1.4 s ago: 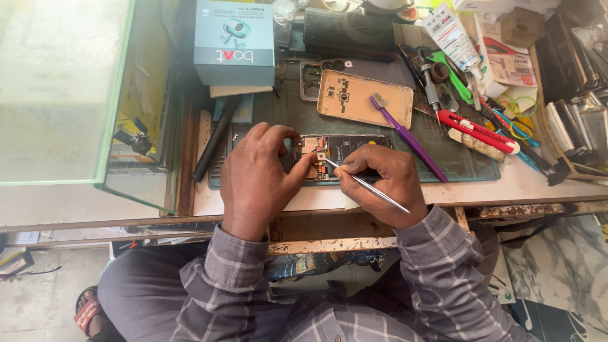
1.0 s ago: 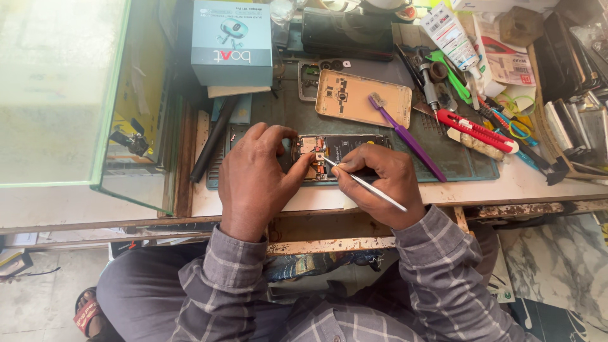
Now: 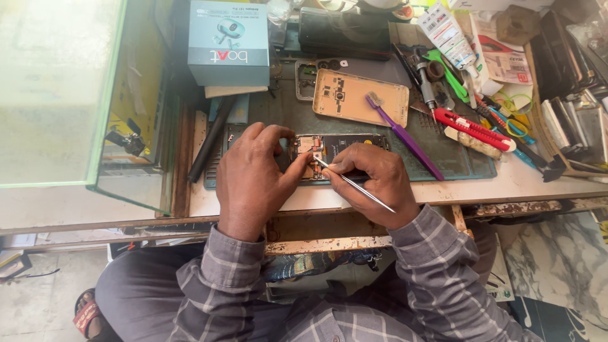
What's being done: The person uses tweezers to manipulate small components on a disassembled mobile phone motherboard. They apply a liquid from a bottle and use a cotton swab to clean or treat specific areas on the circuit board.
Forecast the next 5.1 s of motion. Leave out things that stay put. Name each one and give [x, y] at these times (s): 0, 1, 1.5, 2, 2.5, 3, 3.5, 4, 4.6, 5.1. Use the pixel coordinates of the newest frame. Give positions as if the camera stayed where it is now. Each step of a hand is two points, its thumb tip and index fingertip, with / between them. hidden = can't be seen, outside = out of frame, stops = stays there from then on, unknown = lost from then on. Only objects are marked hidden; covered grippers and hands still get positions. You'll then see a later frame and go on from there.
metal tweezers: [355, 185] [359, 185] [357, 184] [357, 185] [360, 184] [363, 185] [364, 185] [371, 181] [455, 154] [403, 176]
purple toothbrush: [404, 135] [404, 135] [404, 135] [404, 135] [404, 135] [404, 135] [404, 135] [404, 135] [414, 123] [357, 167]
right hand: [328, 174]/[340, 170] [332, 175]/[343, 172] [332, 175]/[342, 172] [331, 176]/[344, 172] [334, 176]/[344, 173] [336, 175]/[347, 173] [336, 174]/[349, 173] [345, 167]/[355, 163] [419, 141]/[421, 131] [372, 171]/[376, 164]

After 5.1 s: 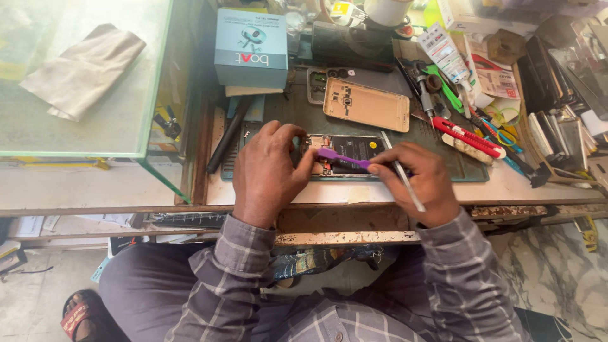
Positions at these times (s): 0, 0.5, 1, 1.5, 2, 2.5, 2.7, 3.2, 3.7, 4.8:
metal tweezers: [403, 173] [407, 167] [417, 171] [435, 173] [428, 173] [416, 179] [401, 176] [415, 177] [410, 172] [452, 132]
purple toothbrush: [361, 163] [361, 160] [374, 164] [390, 163] [387, 159] [373, 169] [362, 164] [371, 168] [363, 160] [433, 108]
right hand: [374, 168]/[377, 162] [380, 166]/[382, 160] [382, 166]/[385, 160] [401, 169]/[406, 162] [395, 165]/[401, 160] [383, 173]/[386, 167] [377, 170]/[380, 163] [379, 170]/[383, 164] [379, 167]/[383, 161] [441, 117]/[450, 107]

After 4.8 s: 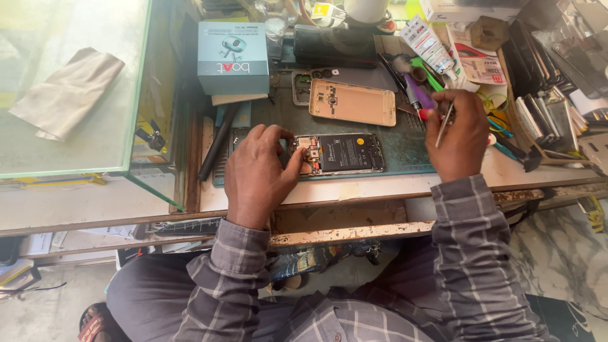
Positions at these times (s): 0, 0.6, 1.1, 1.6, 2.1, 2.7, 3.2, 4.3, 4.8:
metal tweezers: [445, 123] [366, 180] [385, 144] [367, 157] [366, 162] [364, 165] stops
purple toothbrush: [425, 101] [402, 97] stops
left hand: [302, 150]/[287, 138] [320, 167]/[318, 159] [301, 144]/[288, 152] [304, 152]/[288, 134] stops
right hand: [433, 109]/[442, 99] [336, 179]/[338, 166] [358, 143]/[357, 132] [340, 157]/[342, 147] [339, 163]/[339, 156] stops

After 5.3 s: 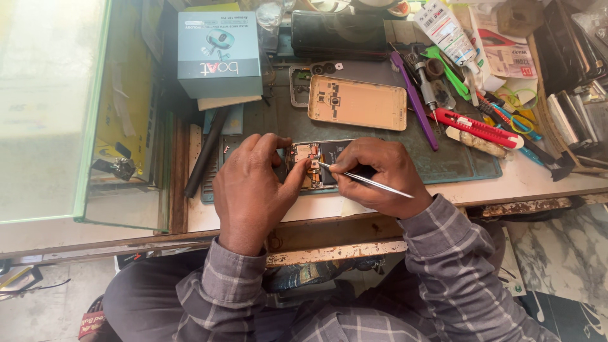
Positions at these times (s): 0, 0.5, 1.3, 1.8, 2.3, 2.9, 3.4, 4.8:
metal tweezers: [367, 181] [364, 182] [369, 180] [366, 181] [366, 182] [366, 181] [378, 173] [329, 137]
left hand: [305, 161]/[286, 147] [304, 160]/[285, 147] [306, 160]/[285, 147] [305, 161]/[285, 148] [306, 160]/[286, 148] [305, 160]/[285, 147] [305, 161]/[283, 147] [283, 150]/[266, 138]
right hand: [338, 179]/[338, 169] [336, 178]/[335, 169] [343, 180]/[341, 173] [340, 181]/[337, 174] [339, 182]/[338, 175] [338, 182]/[336, 174] [346, 165]/[350, 157] [308, 143]/[305, 130]

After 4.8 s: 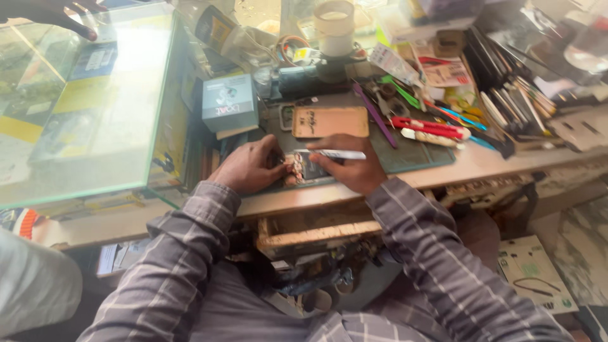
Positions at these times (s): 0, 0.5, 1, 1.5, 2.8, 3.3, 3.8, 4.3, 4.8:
metal tweezers: [333, 153] [372, 197] [372, 205] [372, 202] [370, 204] stops
left hand: [290, 165]/[274, 154] [311, 170]/[291, 161] [322, 176]/[297, 164] [322, 176]/[296, 163] [323, 176]/[296, 161] [322, 174]/[296, 159] stops
right hand: [313, 159]/[310, 147] [346, 195]/[356, 187] [347, 199]/[356, 192] [347, 197]/[355, 189] [348, 195]/[356, 190] [349, 196]/[357, 191] [347, 196]/[355, 191] stops

